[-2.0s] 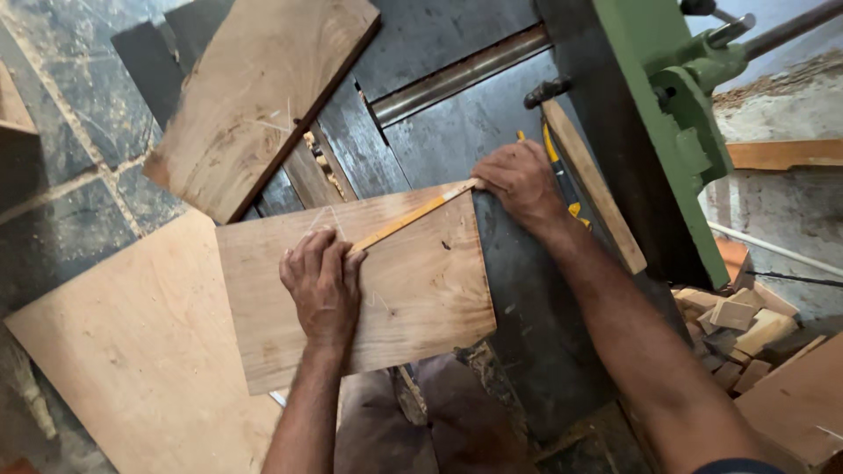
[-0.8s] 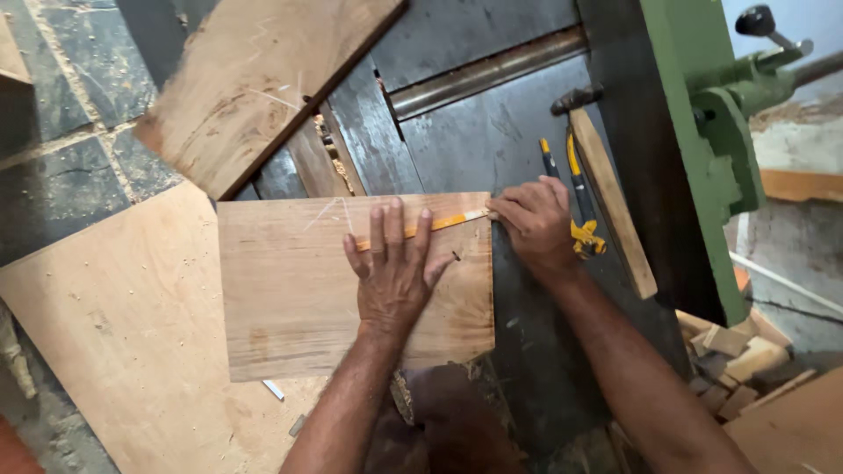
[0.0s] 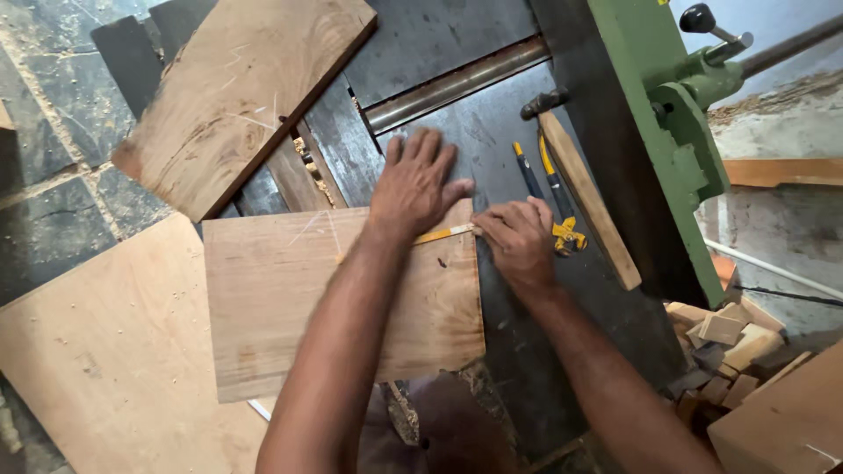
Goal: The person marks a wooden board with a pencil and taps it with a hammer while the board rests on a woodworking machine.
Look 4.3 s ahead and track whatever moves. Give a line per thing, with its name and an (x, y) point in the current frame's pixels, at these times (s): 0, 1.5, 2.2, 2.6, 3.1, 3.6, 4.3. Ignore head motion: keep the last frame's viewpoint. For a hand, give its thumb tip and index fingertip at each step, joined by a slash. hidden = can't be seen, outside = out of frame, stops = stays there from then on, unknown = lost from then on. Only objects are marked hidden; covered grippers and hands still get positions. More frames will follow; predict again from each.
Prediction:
wide light wooden board: (342, 300) (342, 300) (342, 300) (383, 293) (449, 272) (429, 297) (404, 318)
narrow wooden board with dark rough corner: (246, 99) (246, 99) (246, 99) (246, 99) (246, 99) (330, 229) (214, 242)
thin yellow marking stick: (428, 237) (424, 268) (421, 299) (460, 298) (513, 262) (490, 274) (456, 280)
left hand: (466, 184)/(447, 151) (475, 179)/(465, 135) (477, 190)/(471, 145) (268, 275)/(232, 246) (363, 348)/(348, 350) (306, 215)/(270, 179) (298, 230)/(261, 167)
right hand: (478, 226)/(475, 218) (490, 292)/(488, 287) (473, 344)/(476, 330) (500, 387)/(527, 375) (529, 319)/(559, 299) (446, 359)/(505, 345) (409, 359)/(466, 347)

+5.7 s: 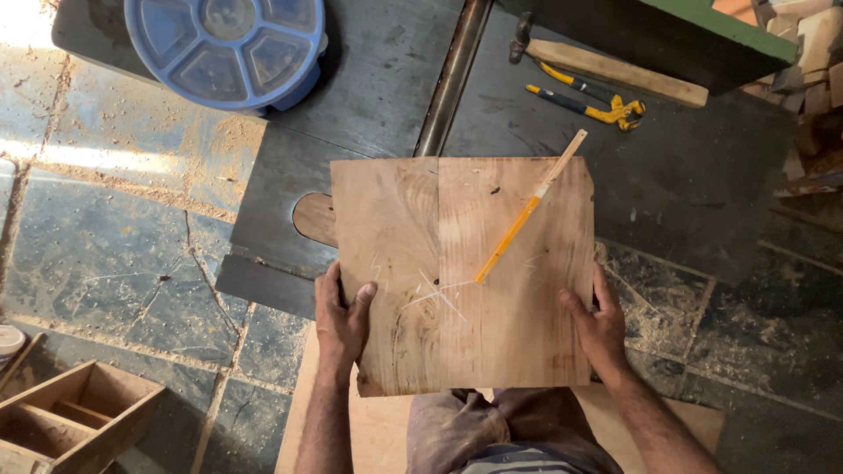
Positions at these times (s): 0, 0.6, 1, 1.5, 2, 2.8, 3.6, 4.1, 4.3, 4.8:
wide light wooden board: (515, 273) (522, 271) (522, 269) (521, 268) (519, 267) (532, 251) (552, 241) stops
narrow wooden board with dark rough corner: (390, 274) (390, 280) (388, 282) (387, 284) (387, 282) (403, 277) (435, 254) stops
thin yellow marking stick: (531, 207) (537, 204) (536, 202) (535, 201) (533, 198) (545, 179) (552, 178) (501, 162) (479, 169) (448, 185)
left hand: (372, 287)/(345, 258) (374, 286)/(349, 259) (372, 283)/(347, 257) (370, 281)/(345, 257) (368, 283)/(346, 258) (399, 272)/(358, 253) (481, 254)/(440, 259) (507, 238)/(452, 242) (537, 231)/(452, 243) (545, 231)/(455, 240)
right hand: (563, 295)/(593, 264) (569, 293)/(598, 261) (567, 291)/(593, 258) (568, 292)/(599, 258) (567, 290)/(598, 257) (596, 261)/(630, 220) (599, 133)/(587, 120) (494, 105)/(483, 102) (458, 119)/(444, 118) (418, 156)/(407, 164)

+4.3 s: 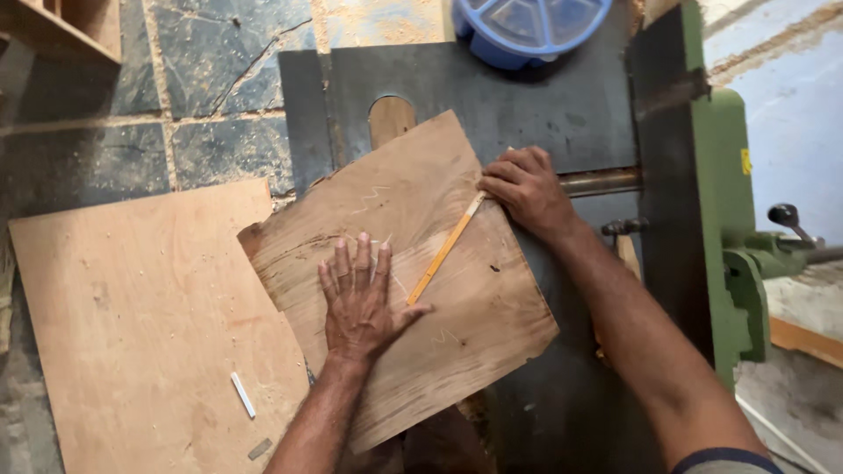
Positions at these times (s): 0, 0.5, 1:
thin yellow marking stick: (454, 236) (427, 216) (454, 227)
right hand: (487, 196)/(483, 184) (441, 178)/(430, 171) (479, 193)/(471, 183)

